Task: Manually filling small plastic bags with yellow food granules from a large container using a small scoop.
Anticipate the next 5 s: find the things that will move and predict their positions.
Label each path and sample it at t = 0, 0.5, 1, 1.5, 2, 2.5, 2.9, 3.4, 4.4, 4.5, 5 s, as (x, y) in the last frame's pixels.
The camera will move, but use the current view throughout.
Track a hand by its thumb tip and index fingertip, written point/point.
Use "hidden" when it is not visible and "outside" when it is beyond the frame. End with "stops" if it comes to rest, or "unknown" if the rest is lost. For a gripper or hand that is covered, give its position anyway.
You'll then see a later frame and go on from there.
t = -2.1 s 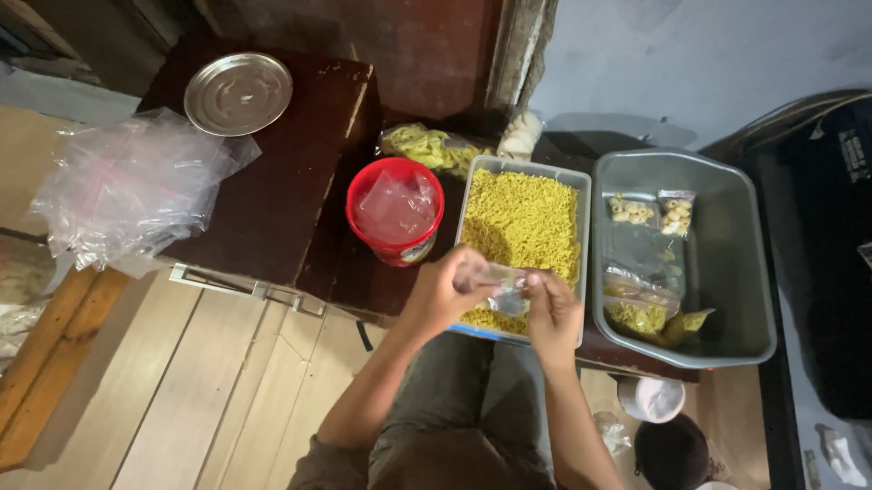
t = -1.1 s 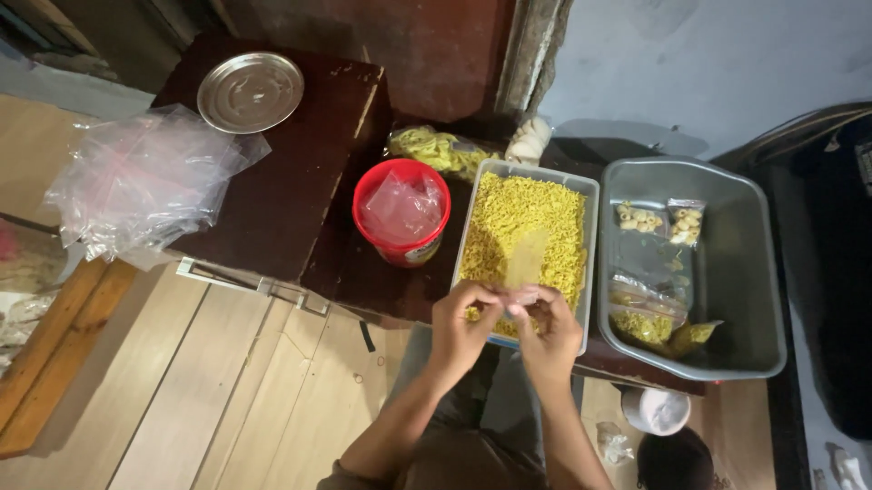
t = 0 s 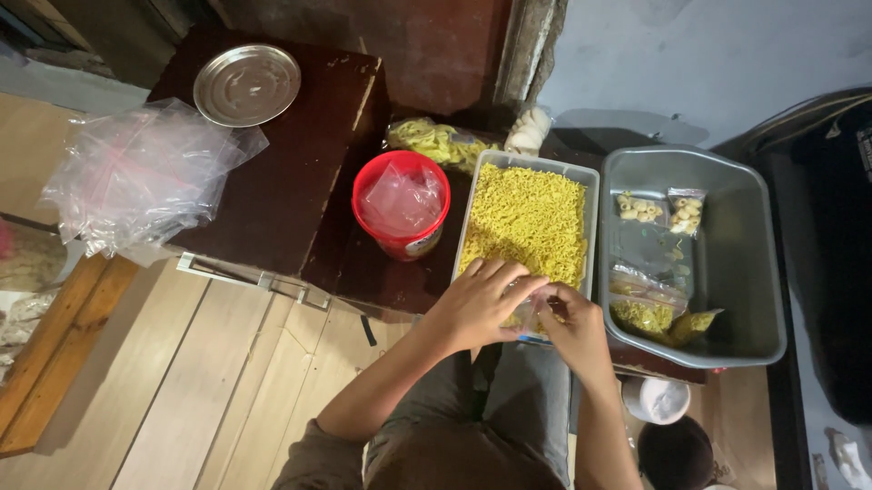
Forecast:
small clear plastic zip bag: (526, 312) (490, 287) (456, 282) (496, 269) (524, 256) (448, 233) (455, 247) (528, 263) (453, 245) (467, 254) (532, 275)
small translucent plastic scoop: hidden hidden (514, 295) (548, 275) (564, 251) (525, 283) (530, 280) (555, 260) (524, 280) (530, 286) (563, 275)
left hand: (519, 324)/(540, 279) (503, 323)/(507, 253) (470, 315)/(469, 252) (503, 297)/(508, 246) (544, 283)/(543, 230) (470, 245)/(471, 209) (479, 255)/(467, 233) (543, 277)/(534, 252) (477, 261)/(468, 237) (480, 271)/(473, 245) (540, 288)/(534, 267)
right hand: (540, 307)/(532, 296) (550, 304)/(548, 295) (531, 305)/(520, 300) (586, 284)/(580, 281) (617, 261)/(604, 255) (540, 291)/(536, 277) (555, 284)/(537, 255) (591, 259)/(577, 239) (552, 289)/(534, 266) (558, 286)/(544, 263) (609, 279)/(592, 253)

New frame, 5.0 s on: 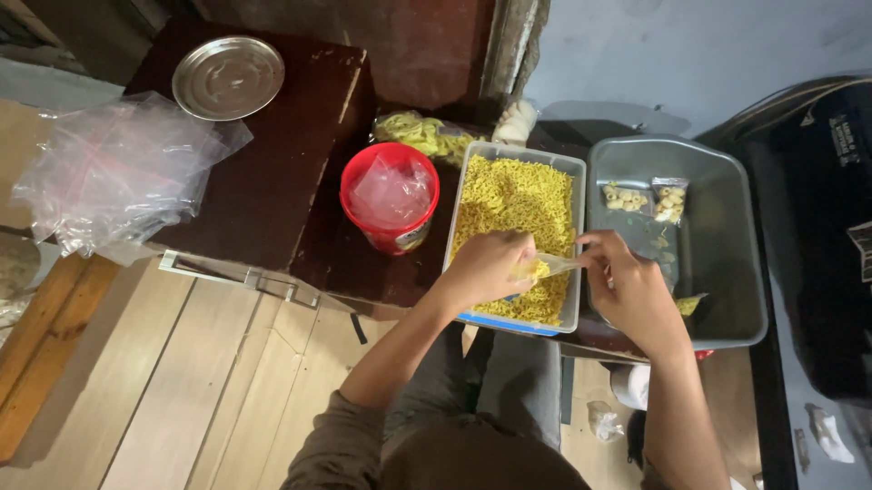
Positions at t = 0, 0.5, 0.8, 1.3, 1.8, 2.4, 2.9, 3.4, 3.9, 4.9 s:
small clear plastic zip bag: (522, 267) (518, 260) (489, 245) (422, 236) (475, 254) (515, 261) (469, 250) (442, 241) (500, 254) (470, 238)
small translucent plastic scoop: (552, 265) (545, 255) (557, 240) (505, 283) (537, 263) (545, 251) (524, 282) (513, 284) (560, 253) (551, 245)
left hand: (529, 279)/(523, 259) (531, 273)/(521, 251) (511, 259)/(510, 233) (429, 209)/(428, 195) (491, 255)/(481, 240) (531, 273)/(530, 248) (477, 235)/(484, 209) (467, 245)/(465, 213) (518, 268)/(506, 250) (488, 237)/(492, 215)
right hand: (597, 268)/(581, 243) (584, 259)/(573, 245) (595, 247)/(592, 239) (522, 287)/(514, 281) (578, 275)/(562, 258) (587, 263)/(568, 252) (550, 294)/(539, 285) (554, 298)/(524, 295) (605, 254)/(587, 249) (572, 260)/(566, 252)

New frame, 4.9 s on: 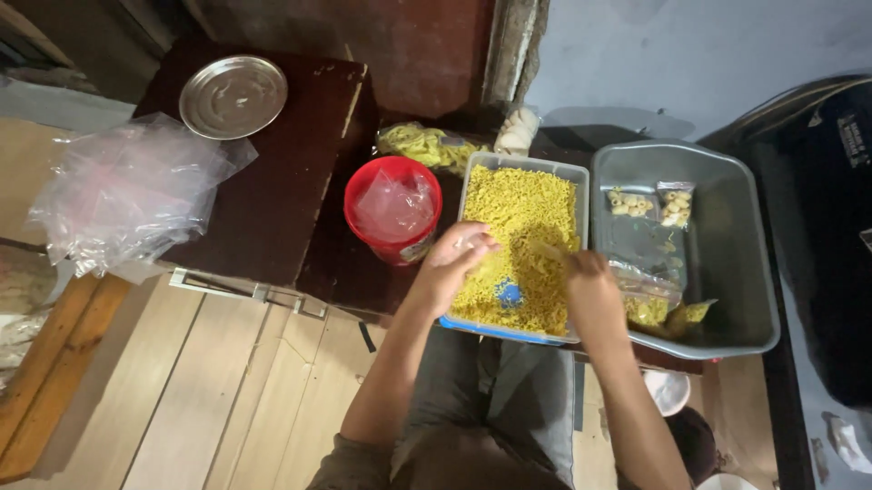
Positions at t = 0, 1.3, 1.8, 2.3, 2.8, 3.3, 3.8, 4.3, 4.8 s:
small clear plastic zip bag: (467, 248) (437, 247) (441, 252) (523, 267) (483, 262) (436, 259) (513, 271) (527, 269) (493, 257)
small translucent plastic scoop: (549, 252) (527, 282) (513, 287) (548, 265) (535, 278) (511, 291) (547, 266) (538, 263) (548, 253)
left hand: (484, 246)/(488, 224) (461, 252)/(452, 230) (468, 264)/(460, 235) (530, 276)/(526, 256) (506, 267)/(506, 246) (454, 247)/(450, 231) (523, 281)/(515, 263) (542, 278)/(534, 250) (516, 257)/(513, 241)
right hand: (571, 266)/(564, 258) (565, 286)/(552, 284) (536, 282)/(532, 281) (585, 270)/(579, 257) (569, 268)/(571, 264) (534, 288)/(538, 284) (581, 270)/(575, 257) (549, 261)/(550, 257) (579, 254)/(575, 252)

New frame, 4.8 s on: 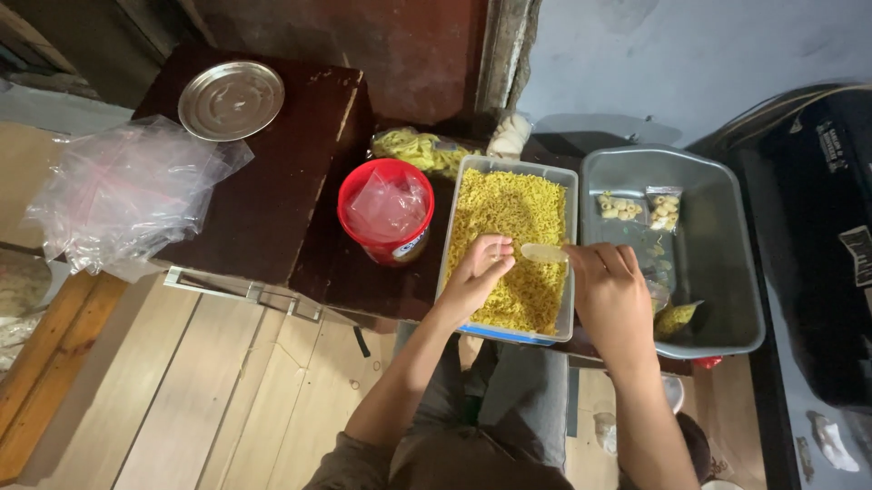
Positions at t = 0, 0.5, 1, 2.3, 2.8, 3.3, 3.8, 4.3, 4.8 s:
small clear plastic zip bag: (490, 259) (476, 271) (476, 283) (385, 270) (430, 278) (463, 269) (465, 265) (497, 272) (518, 276)
small translucent plastic scoop: (544, 253) (545, 268) (506, 309) (495, 303) (521, 287) (543, 275) (537, 275) (534, 272) (527, 274)
left hand: (513, 258)/(509, 243) (488, 242)/(492, 232) (472, 260)/(481, 247) (368, 263)/(390, 223) (453, 288)/(454, 261) (478, 262)/(487, 233) (482, 252)/(490, 227) (515, 286)/(506, 263) (522, 291)/(521, 259)
right hand: (573, 255)/(570, 252) (577, 275)/(571, 271) (529, 308)/(517, 306) (516, 300)/(505, 299) (546, 288)/(535, 283) (581, 283)/(564, 276) (575, 282)/(560, 275) (576, 277)/(557, 274) (542, 276)/(542, 277)

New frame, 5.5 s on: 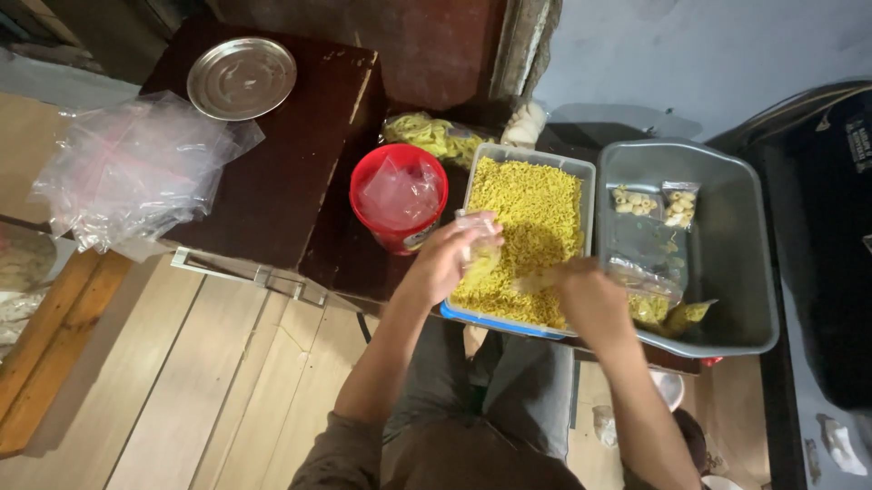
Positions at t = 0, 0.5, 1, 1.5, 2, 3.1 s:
small clear plastic zip bag: (478, 244) (445, 250) (498, 257) (502, 250) (446, 234) (523, 259)
small translucent plastic scoop: (533, 282) (509, 289) (551, 255) (552, 233) (512, 280) (552, 256)
left hand: (474, 230)/(489, 213) (473, 250)/(476, 231) (512, 278)/(505, 247) (522, 262)/(518, 236) (444, 218)/(456, 196) (536, 270)/(530, 245)
right hand: (569, 275)/(567, 276) (537, 282)/(529, 275) (587, 260)/(577, 248) (595, 244)/(583, 239) (527, 284)/(524, 279) (585, 263)/(581, 257)

